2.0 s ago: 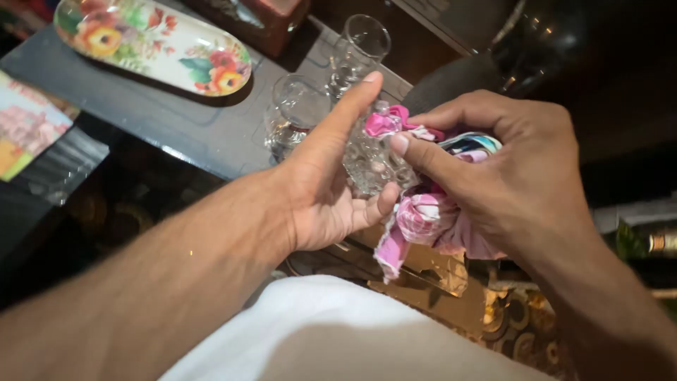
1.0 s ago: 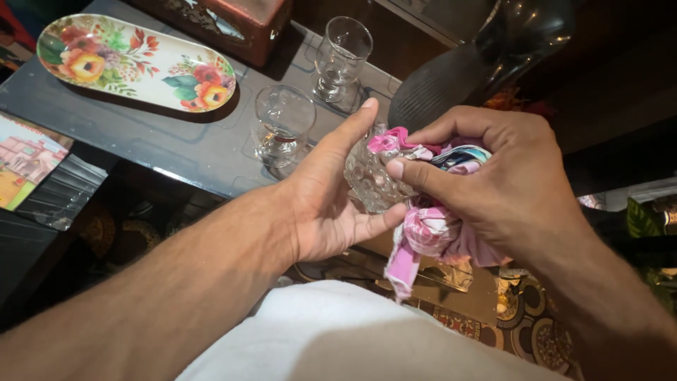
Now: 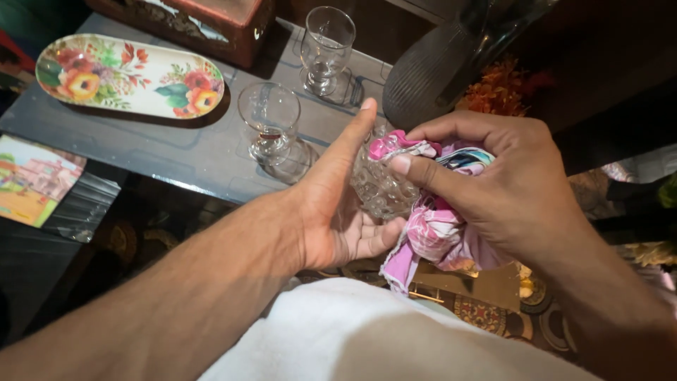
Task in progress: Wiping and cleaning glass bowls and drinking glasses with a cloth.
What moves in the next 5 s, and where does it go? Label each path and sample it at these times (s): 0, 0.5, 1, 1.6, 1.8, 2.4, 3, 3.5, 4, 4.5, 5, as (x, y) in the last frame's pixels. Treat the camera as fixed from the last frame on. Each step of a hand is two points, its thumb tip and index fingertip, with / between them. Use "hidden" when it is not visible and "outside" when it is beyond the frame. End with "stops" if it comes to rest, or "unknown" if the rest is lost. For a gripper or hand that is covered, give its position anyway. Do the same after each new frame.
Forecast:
textured clear glass bowl: (383, 178) (381, 182) (390, 178) (387, 182) (386, 178) (393, 180) (391, 174) (387, 150) (362, 120) (356, 116) (397, 114)
pink patterned cloth: (439, 217) (439, 216) (445, 227) (453, 219) (452, 221) (463, 226) (474, 220) (507, 209) (466, 229) (463, 230) (478, 229)
left hand: (364, 100)/(414, 176) (373, 110)/(403, 169) (374, 105)/(413, 180) (376, 109)/(405, 175) (370, 108)/(405, 178) (371, 111)/(407, 183) (373, 107)/(415, 178) (359, 81)/(414, 138) (302, 56)/(396, 100) (298, 58)/(389, 113) (351, 75)/(396, 105)
right hand: (402, 167)/(407, 147) (400, 165)/(406, 149) (410, 185)/(421, 161) (430, 149)/(422, 137) (423, 165)/(421, 158) (431, 169)/(420, 153) (473, 156)/(453, 136) (495, 120)/(489, 107) (457, 178)/(452, 166) (459, 172)/(459, 161) (485, 154)/(479, 151)

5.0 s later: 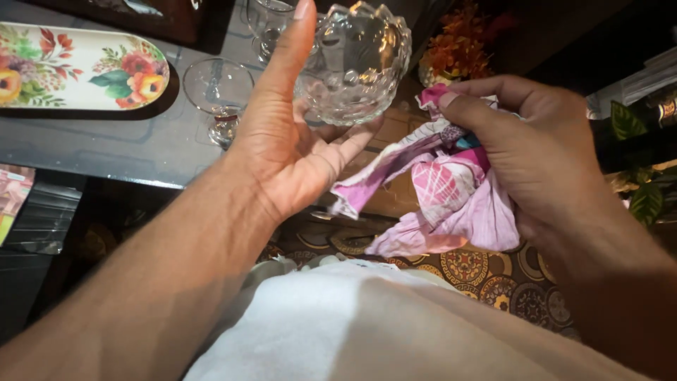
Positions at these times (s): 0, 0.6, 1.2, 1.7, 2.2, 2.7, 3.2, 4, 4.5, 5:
textured clear glass bowl: (354, 66) (376, 83) (378, 114) (376, 103) (377, 104) (374, 101) (346, 74) (364, 85) (357, 77) (349, 74)
pink patterned cloth: (450, 182) (412, 173) (430, 178) (424, 173) (425, 170) (449, 148) (445, 140) (442, 161) (432, 165) (430, 166)
left hand: (293, 18)/(355, 58) (344, 30)/(375, 99) (363, 67)/(374, 131) (365, 61)/(387, 109) (369, 61)/(382, 110) (350, 59)/(362, 98) (271, 28)/(347, 95) (312, 23)/(372, 114) (297, 14)/(362, 105) (286, 21)/(354, 105)
right hand: (451, 102)/(445, 100) (415, 107)/(420, 86) (433, 105)/(435, 86) (422, 103)/(414, 83) (427, 109)/(414, 82) (453, 71)/(453, 54) (456, 51)/(457, 48) (409, 63)/(434, 65) (401, 59)/(430, 72) (383, 81)/(422, 67)

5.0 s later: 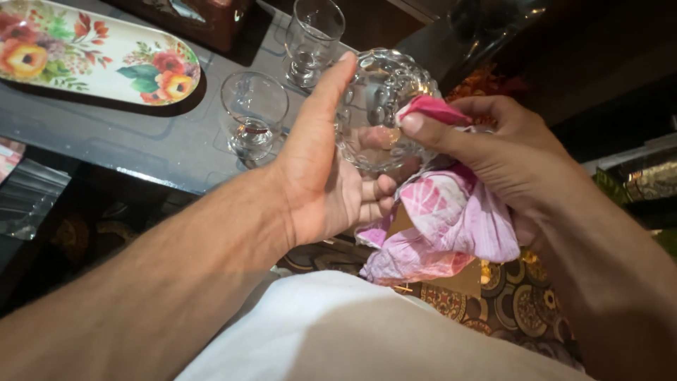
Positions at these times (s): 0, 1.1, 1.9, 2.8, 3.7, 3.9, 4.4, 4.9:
textured clear glass bowl: (386, 111) (396, 148) (395, 143) (403, 155) (400, 178) (395, 179) (392, 165) (376, 159)
pink patterned cloth: (444, 206) (438, 233) (440, 229) (451, 236) (441, 241) (443, 244) (446, 236) (442, 238)
left hand: (340, 56)/(384, 138) (366, 96)/(384, 169) (361, 92)/(387, 162) (370, 101)/(401, 168) (407, 123)/(419, 170) (391, 126)/(393, 177) (374, 112)/(409, 156) (351, 96)/(399, 161)
right hand: (415, 122)/(448, 114) (434, 140)/(423, 154) (425, 148)/(407, 149) (436, 153)/(418, 155) (420, 172)/(411, 162) (418, 184)/(411, 168) (422, 166)/(415, 161) (418, 177)/(415, 163)

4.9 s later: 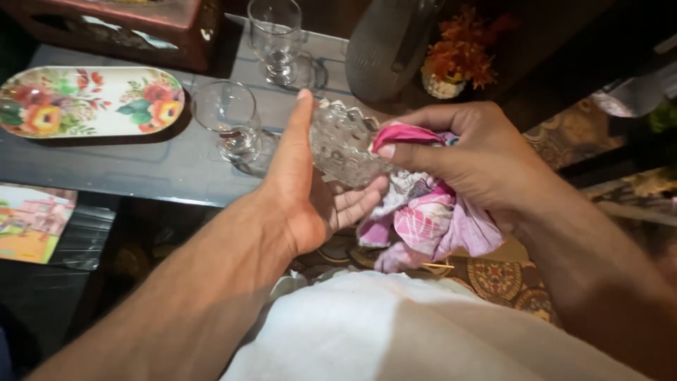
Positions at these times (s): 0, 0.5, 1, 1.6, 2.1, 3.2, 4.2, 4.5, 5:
textured clear glass bowl: (347, 145) (336, 141) (337, 152) (339, 145) (343, 154) (345, 164) (356, 137) (358, 133) (358, 161)
pink patterned cloth: (428, 210) (407, 200) (413, 201) (413, 194) (405, 189) (410, 219) (448, 192) (428, 185) (450, 203)
left hand: (303, 89)/(373, 141) (287, 92)/(360, 140) (287, 107)/(364, 155) (306, 75)/(361, 132) (332, 89)/(370, 145) (332, 107)/(364, 146) (309, 91)/(369, 133) (308, 92)/(368, 125) (322, 102)/(378, 140)
right hand: (387, 154)/(385, 140) (368, 137)/(367, 129) (364, 144)/(367, 137) (367, 129)/(368, 124) (361, 117)/(366, 120) (368, 161)/(367, 149) (469, 129)/(476, 115) (421, 136)/(413, 117) (442, 127)/(444, 112)

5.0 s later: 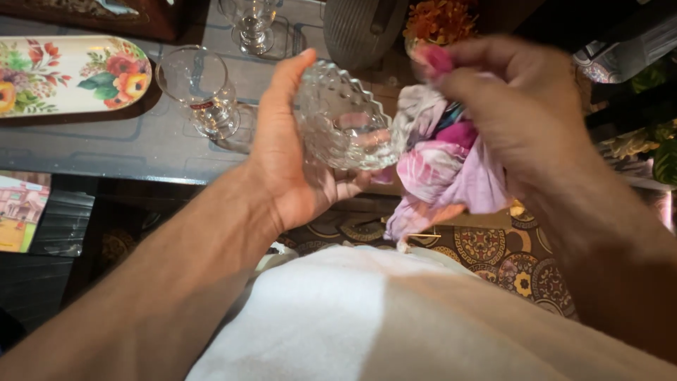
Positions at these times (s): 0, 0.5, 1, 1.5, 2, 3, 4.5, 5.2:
textured clear glass bowl: (345, 119) (361, 140) (368, 137) (375, 135) (381, 131) (380, 130) (367, 116) (356, 119)
pink patterned cloth: (444, 159) (437, 194) (423, 177) (433, 153) (443, 180) (442, 168) (447, 157) (446, 164)
left hand: (301, 50)/(365, 95) (347, 67)/(396, 116) (359, 59)/(408, 122) (363, 55)/(409, 112) (357, 53)/(400, 118) (362, 47)/(393, 119) (314, 31)/(394, 94) (300, 40)/(383, 95)
right hand: (435, 75)/(437, 58) (378, 167)/(374, 162) (389, 144)/(374, 113) (387, 89)/(405, 79) (408, 109)/(415, 116) (393, 105)/(406, 103) (416, 97)/(413, 90) (411, 105)/(409, 98)

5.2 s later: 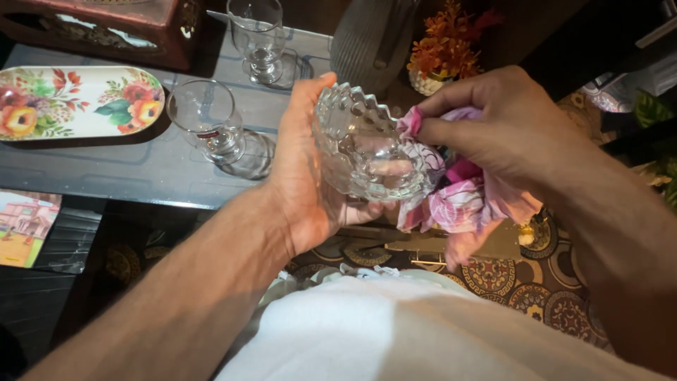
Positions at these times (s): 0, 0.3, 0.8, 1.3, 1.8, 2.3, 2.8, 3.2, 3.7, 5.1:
textured clear glass bowl: (370, 145) (367, 146) (362, 139) (391, 157) (442, 155) (434, 159) (437, 156) hidden hidden hidden
pink patterned cloth: (457, 188) (462, 184) (478, 177) (462, 250) (450, 242) (435, 239) (423, 247) (377, 159) (338, 156) (342, 144)
footed drinking glass with red label: (208, 121) (208, 121) (208, 121) (208, 121) (208, 121) (208, 121) (205, 108) (234, 115) (237, 111) (240, 103)
left hand: (321, 73)/(396, 123) (322, 76)/(399, 130) (316, 75)/(384, 124) (357, 108)/(402, 146) (343, 124)/(369, 163) (262, 184)/(208, 178) (256, 131)/(195, 112) (238, 83)/(259, 110) (220, 71)/(268, 118) (241, 69)/(284, 115)
right hand: (423, 132)/(421, 125) (424, 137)/(415, 127) (472, 105)/(465, 118) (422, 185)/(416, 195) (453, 176)/(439, 191) (443, 184)/(434, 199) (419, 216)/(397, 231) (372, 109)/(370, 107) (309, 96)/(305, 76) (312, 84)/(308, 70)

